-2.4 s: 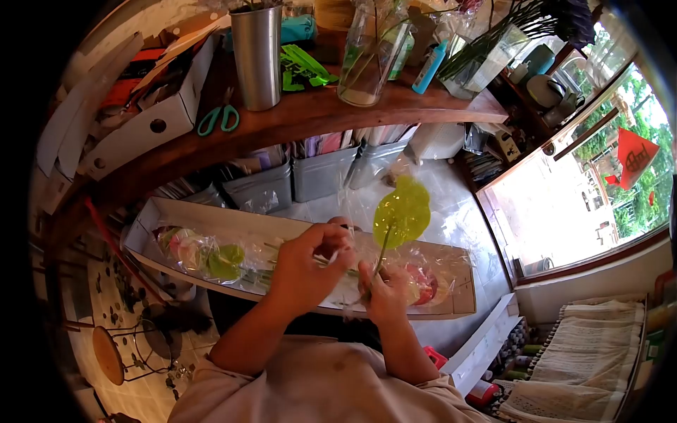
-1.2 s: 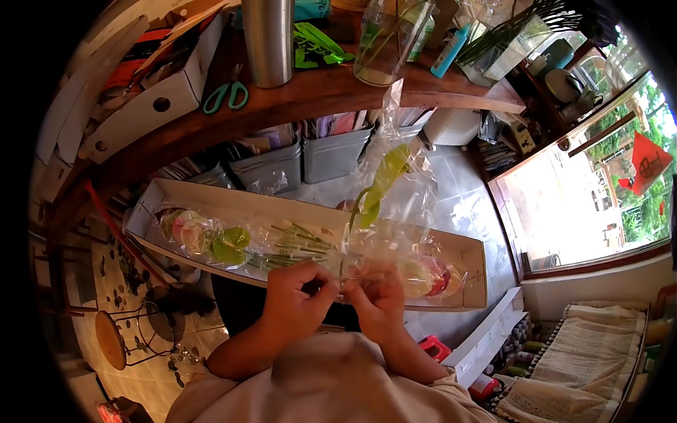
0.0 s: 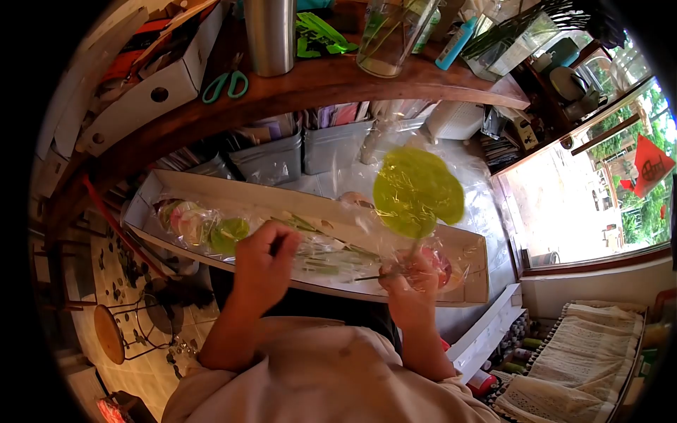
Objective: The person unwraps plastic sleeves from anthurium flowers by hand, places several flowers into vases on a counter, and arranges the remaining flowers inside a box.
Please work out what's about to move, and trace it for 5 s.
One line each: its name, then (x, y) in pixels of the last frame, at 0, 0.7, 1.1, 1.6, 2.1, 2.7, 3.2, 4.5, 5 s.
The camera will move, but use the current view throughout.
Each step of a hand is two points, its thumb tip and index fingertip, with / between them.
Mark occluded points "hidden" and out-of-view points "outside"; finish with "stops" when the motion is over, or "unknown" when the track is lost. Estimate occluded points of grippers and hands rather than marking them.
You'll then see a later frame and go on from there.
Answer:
green anthurium in clear sleeve: (417, 197) (374, 208) (344, 166) (344, 167) (276, 148) (183, 85) hidden outside outside
small clear water tube: hidden hidden hidden hidden hidden (399, 266) (372, 237) (382, 252) (414, 232)
left hand: (297, 237)/(292, 241) (302, 242)/(280, 201) (346, 265)/(334, 253) (332, 240)/(329, 223) (303, 215)/(289, 217) (233, 167)/(229, 166) unknown
right hand: (382, 274)/(386, 263) (374, 262)/(373, 245) (349, 261)/(365, 266) (346, 252)/(363, 267) (345, 258)/(362, 270) (309, 265)/(323, 238) (360, 231)/(364, 234) (370, 246)/(374, 245) (412, 220)/(384, 210)

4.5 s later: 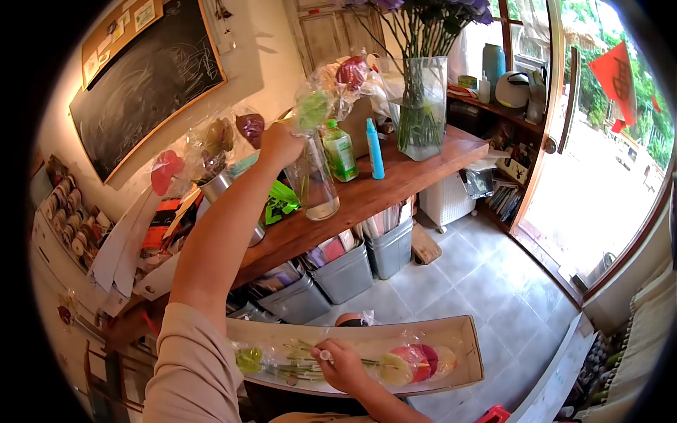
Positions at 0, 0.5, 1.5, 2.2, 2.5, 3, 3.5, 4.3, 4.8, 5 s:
small clear water tube: (326, 356) (338, 338) hidden hidden hidden hidden hidden hidden hidden hidden
clear plastic scrap: hidden hidden hidden (184, 298) (169, 249) (170, 261) (172, 271) stops
left hand: (301, 139)/(292, 139) (334, 357)/(331, 334) (86, 243)/(80, 236) (176, 291)/(176, 290) (170, 251)/(167, 250) (176, 262)/(169, 257) (311, 352)/(315, 346) (313, 357)/(314, 351) (296, 351)/(298, 346) (288, 343)/(290, 339)
right hand: (313, 353)/(318, 352) (339, 330)/(321, 326) (261, 359)/(261, 354) (272, 350)/(268, 334) (299, 350)/(297, 341) (343, 337)/(344, 334) (350, 354)/(352, 352) (369, 362)/(375, 358) (356, 360)/(363, 356) (365, 368)/(370, 359)

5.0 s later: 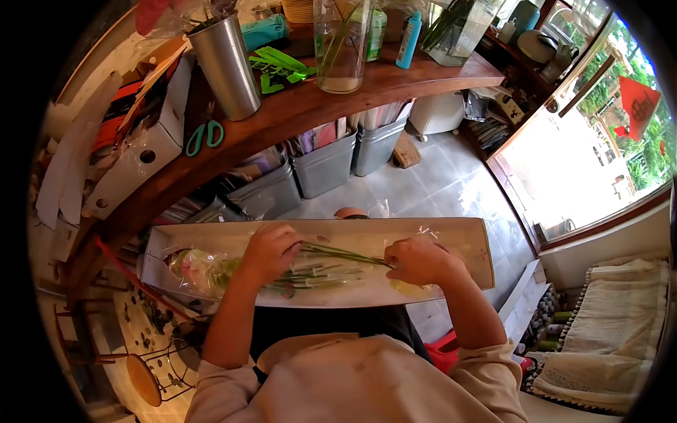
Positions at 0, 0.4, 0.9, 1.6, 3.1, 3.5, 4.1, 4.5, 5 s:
pale yellow-green anthurium in clear sleeve: (407, 283) (412, 279) (424, 277) (423, 224) (484, 172) (514, 164) hidden outside outside
left hand: (298, 246)/(300, 240) (302, 252)/(303, 245) (306, 261)/(311, 254) (309, 258)/(311, 248) unknown
right hand: (392, 273)/(394, 263) (405, 287)/(403, 267) (403, 279)/(401, 267) (417, 226)/(414, 211) (384, 188)/(372, 198) (391, 169)/(380, 174) outside outside (330, 1)/(334, 5)

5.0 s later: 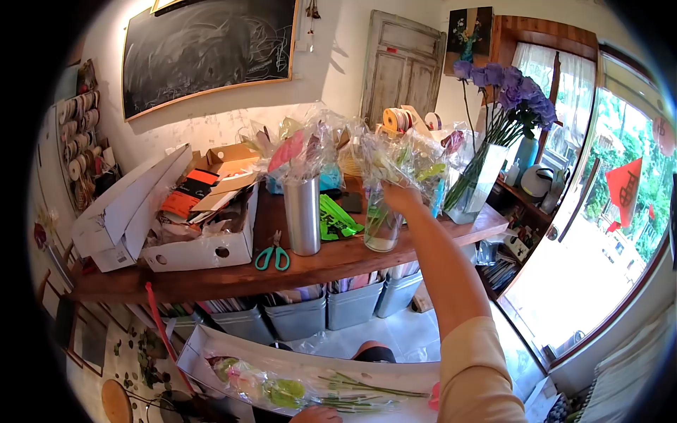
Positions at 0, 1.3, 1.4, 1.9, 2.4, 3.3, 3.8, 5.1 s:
left hand: outside (346, 388)/(345, 382) (345, 387)/(344, 383) (349, 386)/(352, 378) (356, 394)/(363, 379) stops
right hand: (384, 182)/(385, 183) (391, 387)/(391, 385) (413, 380)/(411, 377) (402, 388)/(411, 384) (402, 387)/(413, 377) (412, 382)/(421, 384) (409, 379)/(415, 381) (417, 384)/(425, 378)

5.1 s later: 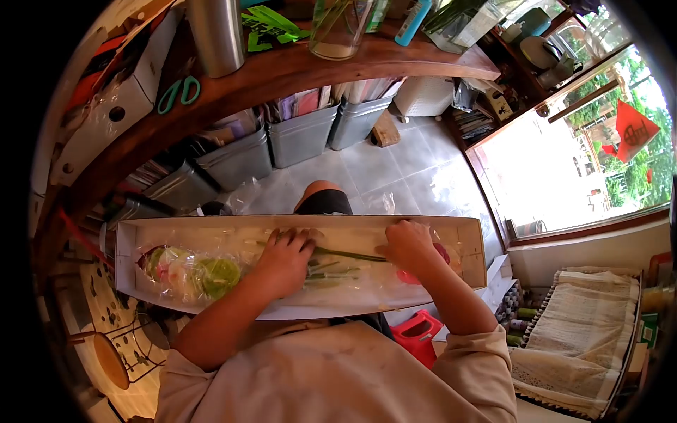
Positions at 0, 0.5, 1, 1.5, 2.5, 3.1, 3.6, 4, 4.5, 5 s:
coral-red anthurium in clear sleeve: (421, 266) (421, 266) (421, 266) (421, 266) (472, 245) (470, 244) (460, 258) (459, 254) (464, 251) (472, 199)
purple anthurium in clear sleeve: hidden hidden (442, 249) (442, 249) hidden hidden (438, 254) (438, 251) (435, 254) (430, 260)
long white cardboard box: (301, 266) (301, 266) (301, 266) (301, 266) (301, 266) (301, 266) (309, 271) (306, 271) (302, 273) (310, 248)
white paper piece: hidden hidden hidden hidden hidden hidden (406, 290) (397, 280) (391, 272) (382, 248)
left hand: (304, 264)/(310, 241) (303, 263)/(310, 241) (306, 262)/(313, 241) (308, 264)/(317, 242) (310, 265)/(319, 245) (390, 289)/(392, 284) (389, 291)/(391, 290) (377, 282)/(376, 281) (369, 280)/(368, 275) (378, 240)/(374, 234)
right hand: (381, 250)/(391, 243) (390, 254)/(400, 239) (397, 283)/(390, 278) (391, 281)/(391, 278) (408, 281)/(408, 280) (414, 267)/(407, 253) (420, 310)/(420, 301) (416, 307)/(413, 302) (412, 304)/(413, 302) (406, 308)/(408, 303)

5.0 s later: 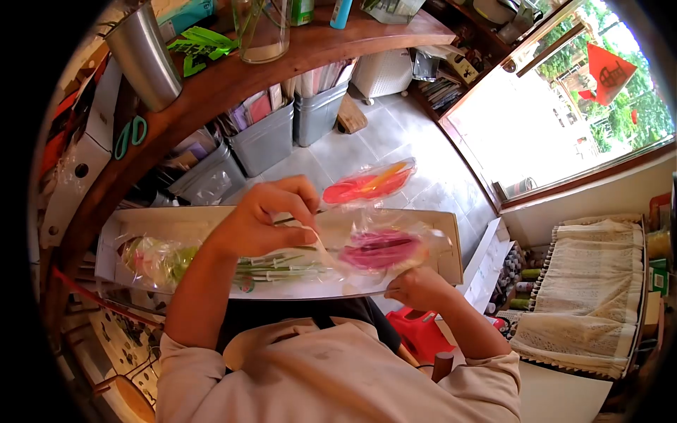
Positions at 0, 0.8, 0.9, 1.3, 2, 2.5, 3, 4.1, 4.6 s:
coral-red anthurium in clear sleeve: (365, 186) (391, 210) (388, 212) (369, 195) (383, 216) (380, 210) (384, 211) (370, 214) (370, 214)
purple anthurium in clear sleeve: (381, 251) (358, 189) (355, 192) (356, 213) (353, 199) (339, 173) (350, 186) (353, 304) (297, 379)
white paper piece: (323, 249) (304, 209) (301, 210) (300, 244) (292, 218) (282, 204) (278, 202) (275, 262) (250, 326)
left hand: (317, 240)/(311, 236) (281, 202)/(296, 204) (280, 206)/(295, 202) (303, 254)/(307, 237) (301, 220)/(303, 222) (292, 202)/(295, 197) (290, 196)/(289, 191) (287, 287)/(287, 283) (276, 335)/(271, 327)
right hand: (389, 297)/(391, 291) (324, 234)/(321, 220) (323, 231)/(319, 219) (325, 241)/(323, 226) (320, 239)/(321, 237) (321, 242)/(322, 241) (330, 236)/(325, 232) (310, 309)/(299, 280) (315, 291)/(286, 276)

